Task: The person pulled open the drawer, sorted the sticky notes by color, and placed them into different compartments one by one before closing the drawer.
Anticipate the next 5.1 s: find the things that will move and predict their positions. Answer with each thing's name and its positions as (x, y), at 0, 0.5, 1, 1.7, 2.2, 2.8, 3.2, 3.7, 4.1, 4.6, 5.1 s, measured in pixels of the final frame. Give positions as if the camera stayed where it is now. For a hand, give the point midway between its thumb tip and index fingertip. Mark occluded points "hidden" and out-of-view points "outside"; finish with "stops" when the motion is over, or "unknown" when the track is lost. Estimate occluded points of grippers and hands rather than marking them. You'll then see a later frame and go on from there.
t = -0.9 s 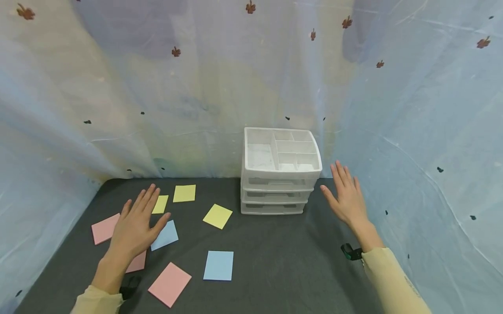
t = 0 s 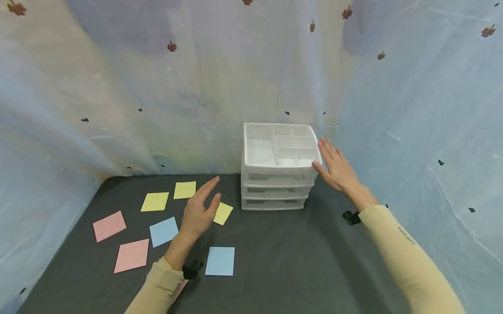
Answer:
clear plastic drawer: (279, 176) (279, 176) (279, 176) (279, 176) (279, 176) (280, 177) (280, 178) (282, 182) (284, 186) (286, 192) (287, 197)
left hand: (215, 187) (243, 188) (264, 188) (282, 185) (282, 181) (280, 181) (280, 183) (282, 190) (284, 196) (287, 206) (290, 214)

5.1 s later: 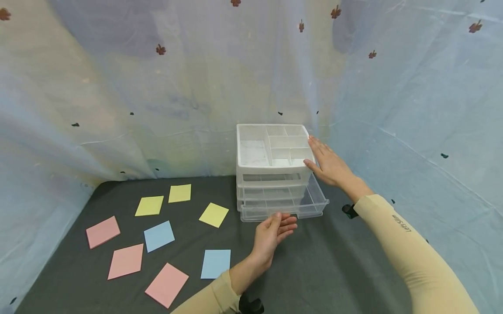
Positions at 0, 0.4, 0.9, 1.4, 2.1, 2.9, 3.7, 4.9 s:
left hand: (284, 214) (283, 218) (283, 218) (278, 224) (243, 230) (184, 217) (151, 218) (158, 231)

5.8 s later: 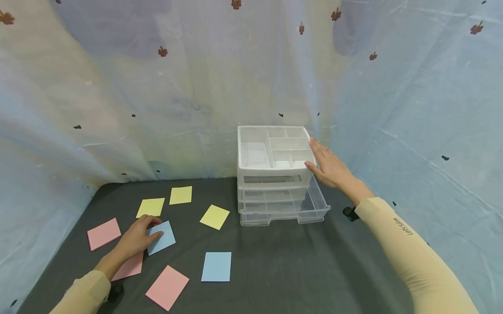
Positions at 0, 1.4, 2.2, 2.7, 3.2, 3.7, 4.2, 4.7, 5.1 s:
blue sticky note pad: (161, 238) (165, 238) (187, 217) (202, 202) (215, 189) (230, 182) (253, 181) (276, 184) (291, 188)
left hand: (157, 230) (158, 226) (180, 207) (194, 191) (207, 179) (224, 173) (248, 172) (274, 173) (291, 178)

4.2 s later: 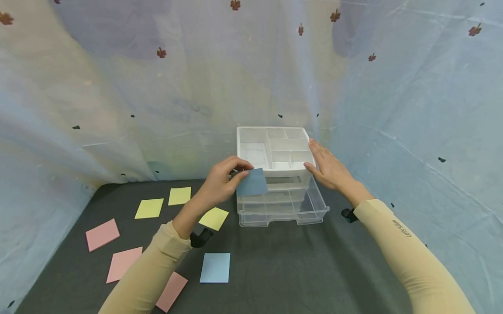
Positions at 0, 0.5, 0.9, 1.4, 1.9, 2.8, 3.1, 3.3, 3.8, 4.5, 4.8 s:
blue sticky note pad: (251, 182) (275, 185) (290, 189) (298, 196) (299, 200) (296, 200) (295, 201) (294, 202) stops
left hand: (247, 172) (273, 174) (290, 178) (300, 185) (302, 189) (298, 192) (296, 194) (295, 196) (294, 197) (296, 194) (300, 189)

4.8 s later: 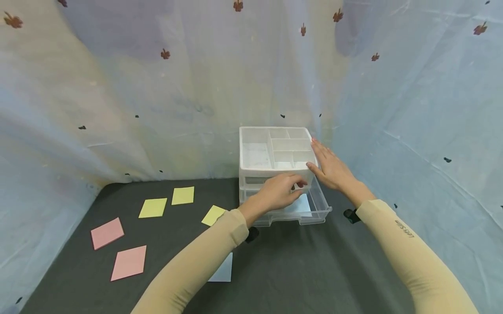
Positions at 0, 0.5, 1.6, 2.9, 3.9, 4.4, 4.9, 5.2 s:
left hand: (302, 189) (300, 180) (240, 192) (218, 241) (220, 263) stops

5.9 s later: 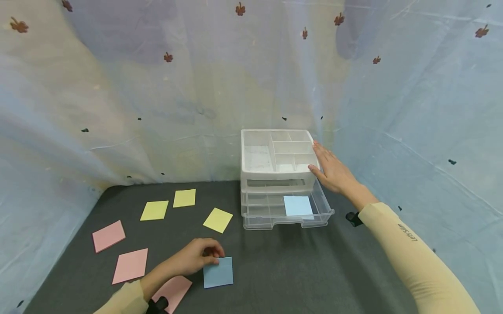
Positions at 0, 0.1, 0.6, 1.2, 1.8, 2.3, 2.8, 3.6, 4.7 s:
blue sticky note pad: (219, 272) (219, 273) (221, 263) (230, 246) (241, 224) (254, 202) (267, 192) (269, 204) (269, 207)
left hand: (218, 262) (219, 262) (219, 252) (226, 233) (233, 212) (245, 190) (262, 182) (269, 194) (268, 196)

